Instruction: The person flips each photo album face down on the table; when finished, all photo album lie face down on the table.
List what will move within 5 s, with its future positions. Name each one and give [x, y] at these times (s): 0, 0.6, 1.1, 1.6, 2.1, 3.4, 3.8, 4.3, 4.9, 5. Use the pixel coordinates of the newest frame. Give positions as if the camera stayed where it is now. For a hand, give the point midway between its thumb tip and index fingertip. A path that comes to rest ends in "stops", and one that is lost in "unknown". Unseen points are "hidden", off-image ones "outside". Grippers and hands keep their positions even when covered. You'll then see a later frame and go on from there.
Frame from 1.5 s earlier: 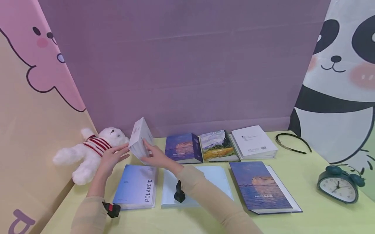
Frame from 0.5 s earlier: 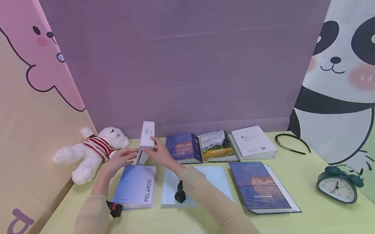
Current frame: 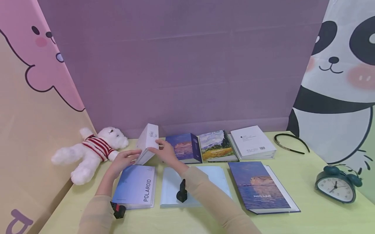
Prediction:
blue Polaroid album: [134, 186] [134, 186] [134, 186] [134, 186] [134, 186] [134, 186] [134, 186] [134, 186] [134, 178] [134, 176]
left hand: [149, 151] [151, 152] [152, 153] [153, 153] [154, 154] [135, 159] [134, 170] [134, 175] [132, 163] [131, 161]
right hand: [161, 143] [164, 147] [164, 151] [164, 151] [162, 153] [162, 161] [158, 173] [159, 176] [154, 173] [152, 173]

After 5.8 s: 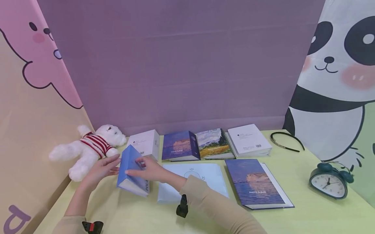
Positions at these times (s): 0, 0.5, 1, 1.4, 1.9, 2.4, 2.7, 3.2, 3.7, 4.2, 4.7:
blue Polaroid album: [133, 171] [135, 170] [139, 169] [147, 171] [141, 181] [133, 185] stops
left hand: [130, 156] [135, 159] [142, 161] [147, 162] [145, 167] [142, 171] [143, 171] [144, 170] [145, 167] [162, 160] [175, 163]
right hand: [140, 164] [145, 161] [149, 157] [155, 158] [157, 166] [154, 173] [155, 173] [155, 172] [157, 172] [173, 167] [185, 171]

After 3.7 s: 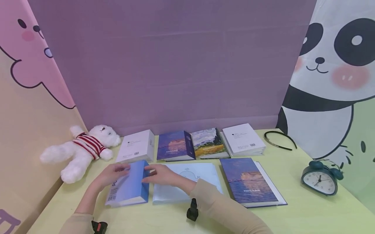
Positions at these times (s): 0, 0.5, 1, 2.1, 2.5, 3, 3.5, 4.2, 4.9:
wide pale blue album: [187, 182] [187, 182] [187, 182] [187, 181] [187, 180] [188, 179] [189, 177] [193, 176] [190, 171]
left hand: [140, 167] [157, 160] [170, 163] [166, 161] [166, 160] [167, 157] [168, 155] [171, 157] [181, 164]
right hand: [152, 172] [168, 167] [180, 171] [180, 172] [177, 174] [170, 174] [173, 166] [178, 157] [186, 149]

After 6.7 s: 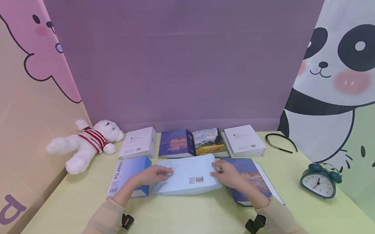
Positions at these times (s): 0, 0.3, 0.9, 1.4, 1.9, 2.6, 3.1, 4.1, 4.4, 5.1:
purple seascape photo album: [250, 181] [250, 181] [250, 181] [250, 181] [250, 181] [250, 181] [250, 181] [249, 174] [247, 171] [245, 167]
left hand: [179, 172] [178, 174] [180, 177] [179, 176] [187, 169] [222, 166] [232, 172] [235, 171] [240, 165] [241, 158]
right hand: [218, 166] [216, 171] [213, 176] [214, 176] [218, 171] [241, 173] [244, 188] [245, 177] [248, 168] [256, 157]

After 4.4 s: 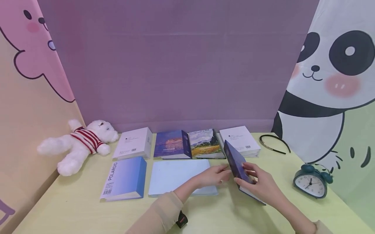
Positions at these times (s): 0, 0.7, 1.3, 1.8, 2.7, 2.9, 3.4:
purple seascape photo album: [243, 172] [240, 168] [241, 171] [248, 176] stops
left hand: [236, 166] [236, 159] [239, 167] [240, 178] [242, 183] stops
right hand: [243, 169] [251, 158] [255, 161] [264, 164] [266, 173] [264, 176] [263, 175]

